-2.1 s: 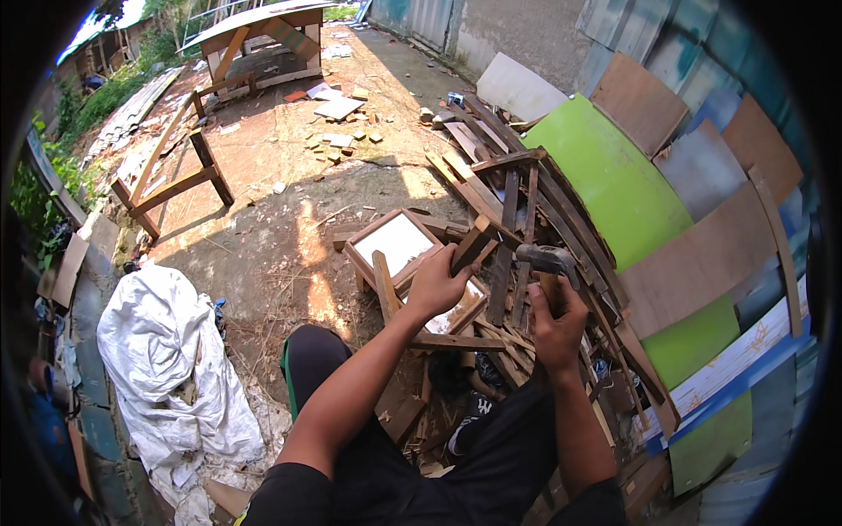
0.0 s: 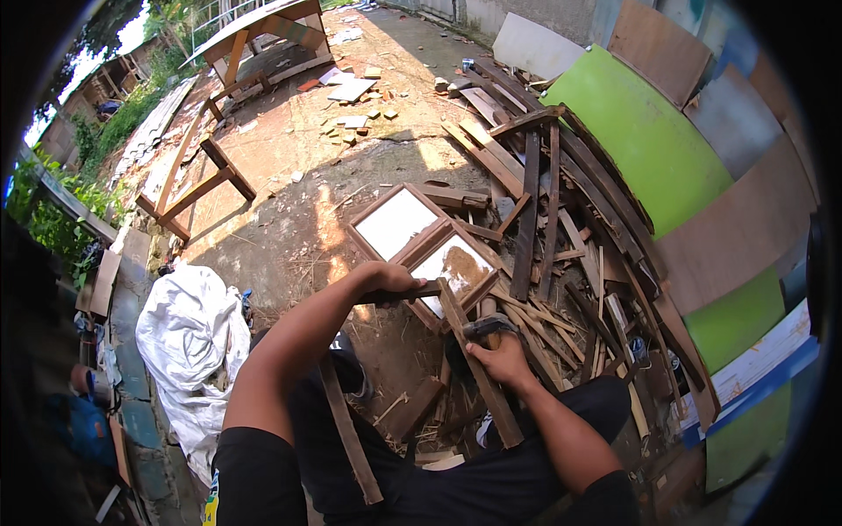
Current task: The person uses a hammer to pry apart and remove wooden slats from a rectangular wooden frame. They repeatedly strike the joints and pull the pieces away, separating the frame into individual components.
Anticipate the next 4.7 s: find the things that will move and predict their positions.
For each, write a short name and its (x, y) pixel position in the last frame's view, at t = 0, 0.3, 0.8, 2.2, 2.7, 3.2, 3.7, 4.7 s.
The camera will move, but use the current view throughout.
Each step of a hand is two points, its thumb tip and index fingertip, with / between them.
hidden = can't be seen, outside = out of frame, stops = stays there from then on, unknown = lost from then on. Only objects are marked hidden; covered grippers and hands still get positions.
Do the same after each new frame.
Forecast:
claw hammer with wooden handle: (491, 337) (492, 346) (470, 312) (447, 320) (455, 307) (458, 306) (483, 296) (458, 303)
U-shaped wooden frame: (395, 295) (399, 308) (405, 312) (404, 318) (405, 317) stops
left hand: (429, 281)/(406, 303) (436, 296)/(418, 313) (440, 297)/(448, 296) (437, 301)/(444, 301) (438, 299)/(450, 295) (437, 301)/(450, 296) (436, 302)/(443, 301) (435, 301)/(447, 294)
right hand: (469, 343)/(478, 333) (468, 359)/(476, 351) (474, 330)/(474, 293) (459, 341)/(446, 310) (462, 332)/(454, 298) (467, 331)/(458, 297) (478, 322)/(474, 292) (468, 322)/(461, 292)

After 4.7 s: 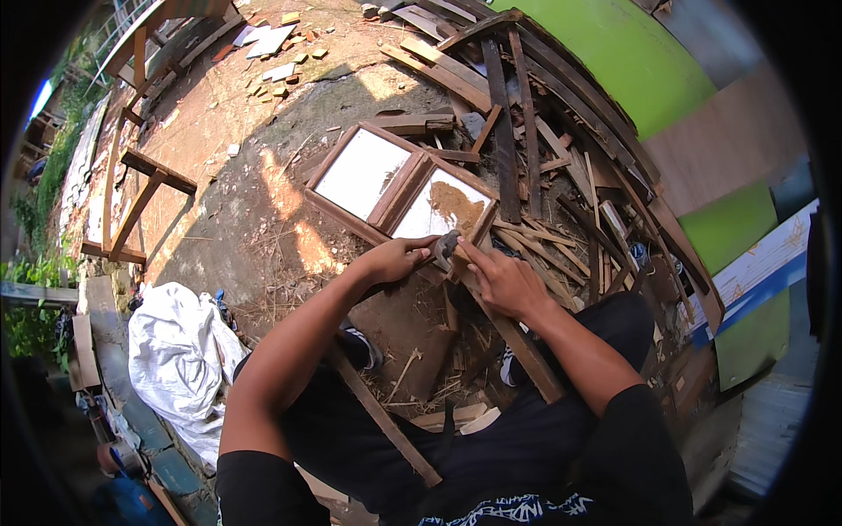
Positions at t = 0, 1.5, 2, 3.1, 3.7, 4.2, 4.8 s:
claw hammer with wooden handle: (458, 256) (522, 211) (510, 254) (684, 158) (521, 311) (554, 232) (478, 241)
U-shaped wooden frame: (397, 276) (386, 235) (369, 310) (403, 353) (432, 348) (374, 293) (396, 287)
left hand: (427, 256)/(437, 243) (429, 216)/(435, 188) (413, 291)/(408, 255) (439, 340)/(425, 330) (459, 330)/(440, 317) (416, 240)/(416, 221) (424, 240)/(428, 234)
right hand: (474, 276)/(458, 244) (499, 242)/(494, 208) (504, 302)/(493, 248) (663, 220)/(619, 157) (549, 312)/(533, 309) (551, 245)/(541, 237) (487, 262)/(483, 225)

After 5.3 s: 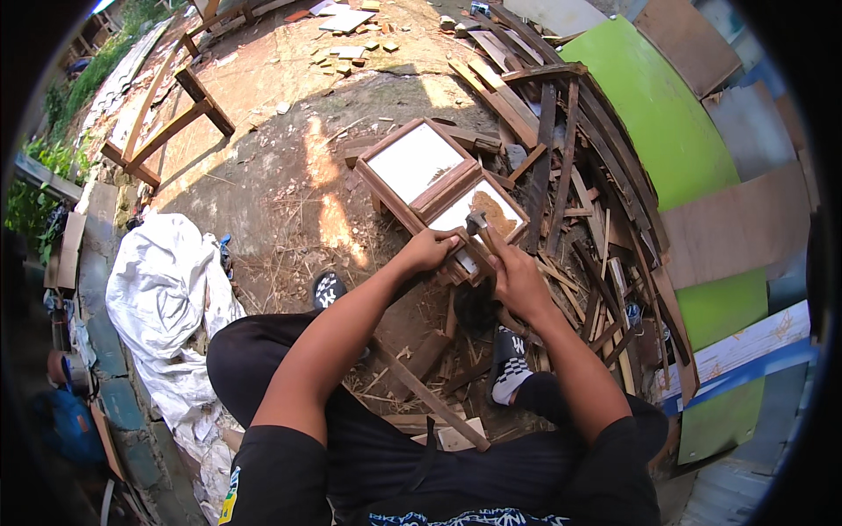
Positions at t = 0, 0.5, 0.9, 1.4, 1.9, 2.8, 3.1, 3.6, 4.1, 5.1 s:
claw hammer with wooden handle: (485, 237) (491, 222) (486, 225) (493, 219) (562, 234) (660, 245) (684, 235) (676, 213) (658, 200) (560, 234)
U-shaped wooden frame: (418, 274) (418, 276) (414, 276) (414, 276) (402, 291) (387, 315) (385, 294) (391, 263) (378, 262) (420, 267)
left hand: (456, 239)/(459, 234) (459, 239)/(460, 235) (456, 238)/(457, 234) (457, 239)/(460, 232) (459, 249)/(458, 242) (445, 280)/(448, 229) (433, 228)/(437, 173) (415, 242)/(437, 168) (407, 251)/(431, 198) (442, 278)/(445, 245)
right hand: (497, 259)/(492, 222) (506, 247)/(497, 208) (503, 253)/(492, 211) (504, 251)/(499, 207) (566, 260)/(569, 222) (657, 267)/(669, 232) (682, 250)/(682, 223) (673, 234)/(673, 205) (655, 224)/(660, 191) (582, 258)/(555, 215)

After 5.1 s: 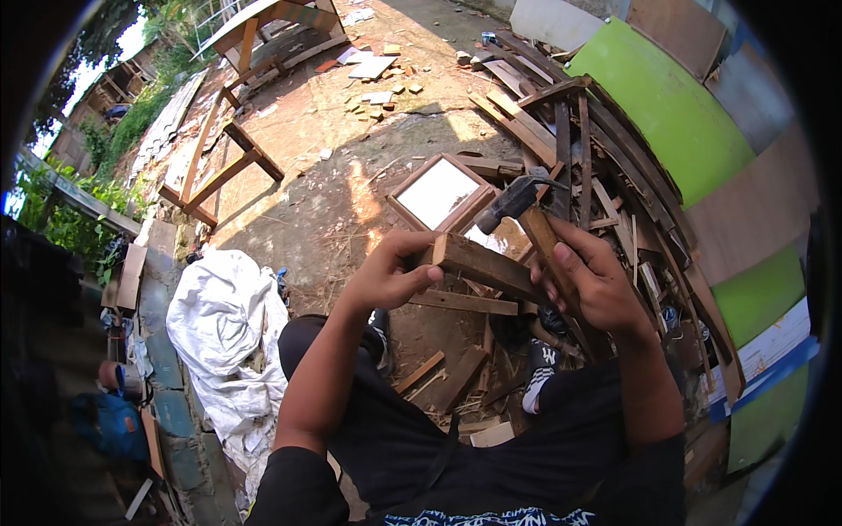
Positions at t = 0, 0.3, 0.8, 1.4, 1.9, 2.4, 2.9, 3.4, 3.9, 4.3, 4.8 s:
claw hammer with wooden handle: (537, 230) (531, 241) (530, 241) (545, 232) (527, 252) (534, 245) (541, 271) (522, 331) (525, 318) (512, 310) (508, 303)
U-shaped wooden frame: (428, 270) (412, 281) (422, 286) (426, 289) (425, 287) (425, 276) (421, 277) (450, 310) (461, 310) stops
left hand: (442, 275)/(449, 253) (461, 298)/(457, 262) (454, 277)/(449, 269) (457, 282)/(447, 279) (461, 285)/(449, 278) (457, 258)/(452, 260) (456, 222)/(460, 251) (470, 234)/(485, 270) (478, 240)/(501, 270) (475, 235)/(498, 268) (473, 232)/(493, 272)
right hand: (555, 247)/(533, 216) (546, 250)/(525, 236) (541, 254)/(523, 244) (550, 247)/(527, 238) (543, 254)/(523, 253) (547, 253)/(529, 236) (545, 290)/(534, 270) (508, 350)/(510, 328) (505, 345)/(509, 307) (503, 333)/(508, 314) (500, 327)/(508, 314)

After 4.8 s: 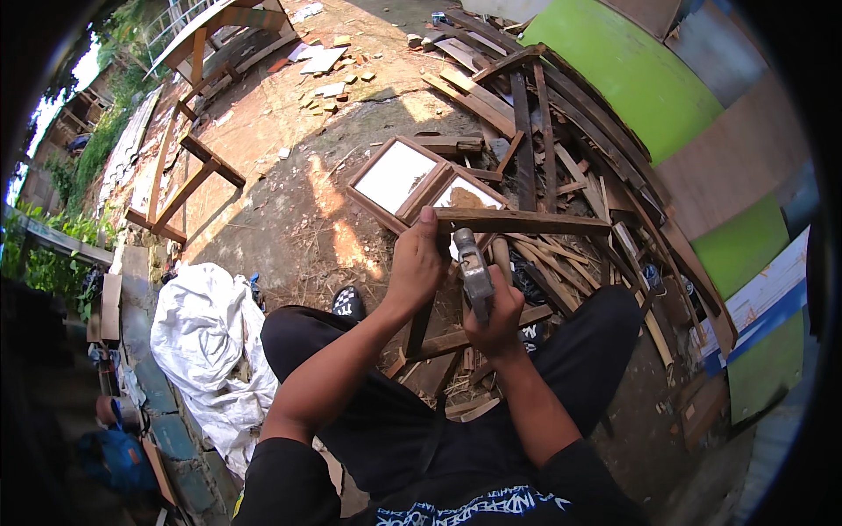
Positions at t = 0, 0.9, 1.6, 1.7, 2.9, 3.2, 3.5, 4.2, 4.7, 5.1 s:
claw hammer with wooden handle: (475, 279) (506, 327) (629, 292) (630, 290) (603, 255) (563, 262) (523, 267) (539, 251) (545, 265) (588, 298)
U-shaped wooden frame: (426, 289) (428, 293) (410, 271) (411, 266) (457, 289) (439, 304) (418, 321) (410, 283) (438, 289) (490, 285)
left hand: (428, 211)/(456, 249) (416, 209)/(446, 255) (321, 202)/(382, 208) (313, 203)/(376, 211) (381, 200)/(396, 219) (357, 226)/(379, 242) (336, 261)/(358, 278) (313, 238)/(340, 251) (341, 224)/(371, 242) (429, 195)/(440, 221)
right hand: (471, 304)/(477, 290) (469, 312)/(482, 303) (656, 274)/(621, 269) (662, 269)/(632, 269) (582, 242)/(569, 243) (545, 246)/(536, 257) (504, 257)/(498, 273) (527, 236)/(514, 243) (534, 251)/(518, 264) (587, 276)/(573, 279)

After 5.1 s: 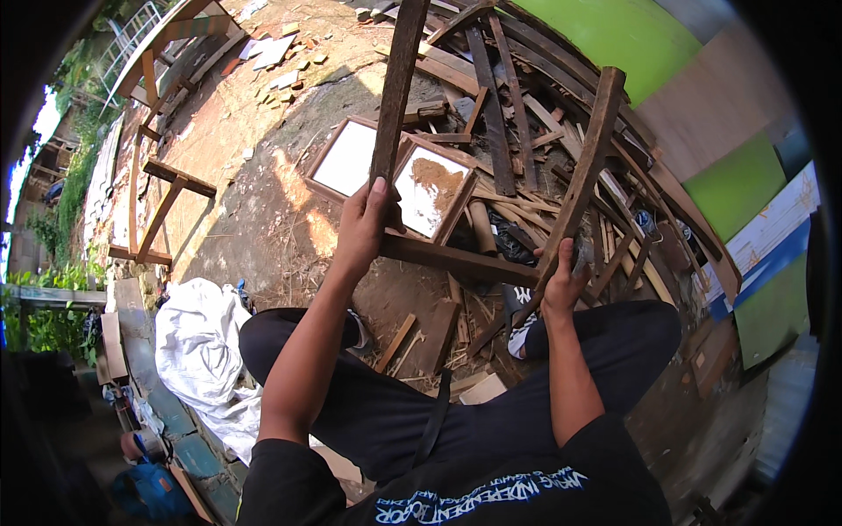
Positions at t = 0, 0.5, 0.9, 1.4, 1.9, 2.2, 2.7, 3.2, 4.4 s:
claw hammer with wooden handle: (574, 260) (542, 263) (496, 251) hidden hidden hidden hidden hidden hidden
U-shaped wooden frame: (460, 260) (391, 208) (311, 224) (260, 254) (264, 263) (265, 239) (254, 161) (303, 151) (337, 195)
short wooden slat: (396, 343) (396, 343) (396, 343) (396, 343) (394, 351) (358, 317) (406, 183) (466, 108) (448, 77)
left hand: (375, 177)/(395, 201) (292, 187)/(308, 203) (221, 274)/(249, 277) (244, 322)/(254, 319) (237, 323)/(247, 323) (225, 304)/(237, 306) (216, 242)/(228, 237) (239, 209)/(260, 207) (229, 214)/(256, 222)
right hand: (569, 236)/(556, 240) (532, 236)/(535, 244) (494, 255)/(499, 250) (428, 330)/(408, 312) (424, 327)/(419, 322) (401, 309)/(398, 305) (490, 192)/(474, 189) (523, 150)/(505, 137) (459, 105)/(416, 120)

